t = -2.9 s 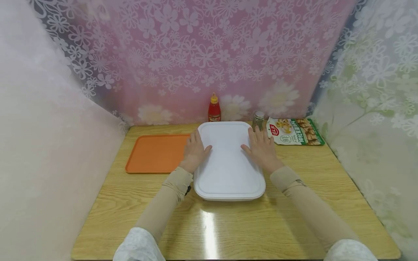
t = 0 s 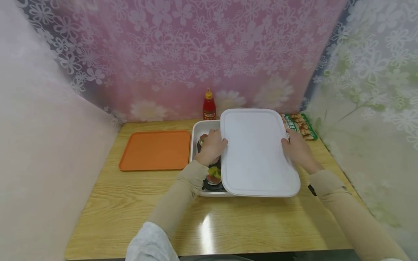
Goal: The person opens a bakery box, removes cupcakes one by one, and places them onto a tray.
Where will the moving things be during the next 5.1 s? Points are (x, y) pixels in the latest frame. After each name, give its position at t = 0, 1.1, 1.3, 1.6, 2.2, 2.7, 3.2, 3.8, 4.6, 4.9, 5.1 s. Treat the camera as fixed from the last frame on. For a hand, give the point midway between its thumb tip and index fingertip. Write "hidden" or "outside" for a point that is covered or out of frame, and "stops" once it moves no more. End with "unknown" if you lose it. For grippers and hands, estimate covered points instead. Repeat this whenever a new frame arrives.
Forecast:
white plastic box lid: (257, 151) (284, 158) (288, 159) (293, 161) (300, 168) (301, 172) (300, 172) (298, 176) (299, 179) (301, 180) (303, 181)
left hand: (226, 136) (252, 143) (255, 144) (260, 146) (266, 149) (273, 154) (279, 160) (279, 162) (282, 165) stops
right hand: (288, 133) (317, 142) (322, 143) (326, 145) (332, 152) (334, 157) (332, 158) (328, 163) (331, 166) unknown

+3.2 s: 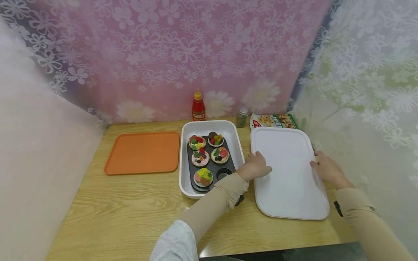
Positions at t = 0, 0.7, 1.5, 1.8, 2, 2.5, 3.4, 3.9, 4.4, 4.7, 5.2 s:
white plastic box lid: (287, 170) (285, 174) (287, 178) (288, 179) stops
left hand: (268, 159) (268, 161) (270, 164) (271, 164) (271, 162) (255, 145) (203, 134) (205, 140) stops

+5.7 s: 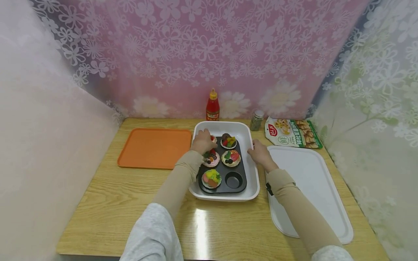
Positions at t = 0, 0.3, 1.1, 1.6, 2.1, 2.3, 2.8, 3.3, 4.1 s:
cream cupcake with red, green and yellow toppings: (208, 141) (209, 137) (200, 128) (182, 129) (157, 129) (151, 129) (145, 131) stops
left hand: (217, 140) (217, 136) (208, 128) (189, 127) (165, 126) (158, 126) (151, 129) (148, 128) (147, 127)

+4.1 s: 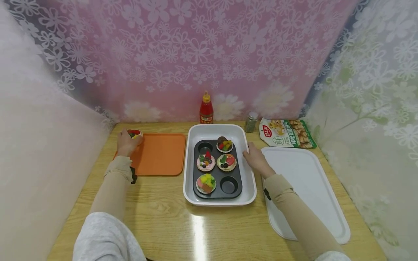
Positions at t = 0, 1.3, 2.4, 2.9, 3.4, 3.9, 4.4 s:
left hand: (139, 132) (204, 139) (215, 156) stops

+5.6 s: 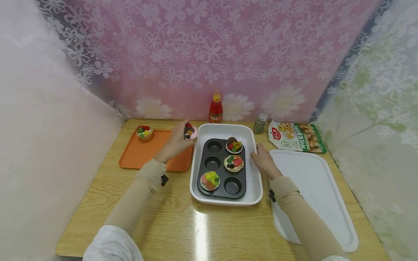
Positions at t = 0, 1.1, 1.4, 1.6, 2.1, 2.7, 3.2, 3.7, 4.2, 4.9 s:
pink frosted berry cupcake: (189, 133) (162, 131) stops
left hand: (198, 130) (171, 127) (170, 127) (170, 128) (171, 129) (173, 126) (197, 128) (214, 139) (222, 156) (222, 172)

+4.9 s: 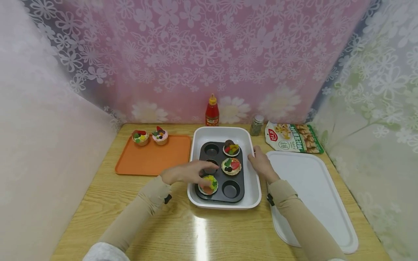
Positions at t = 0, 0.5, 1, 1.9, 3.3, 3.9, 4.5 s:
cupcake with yellow, orange and green toppings: (208, 185) (208, 185) (209, 185) (208, 185) (198, 150) (178, 135) (176, 133)
left hand: (220, 176) (220, 184) (218, 188) (217, 186) (206, 151) (187, 133) (186, 130)

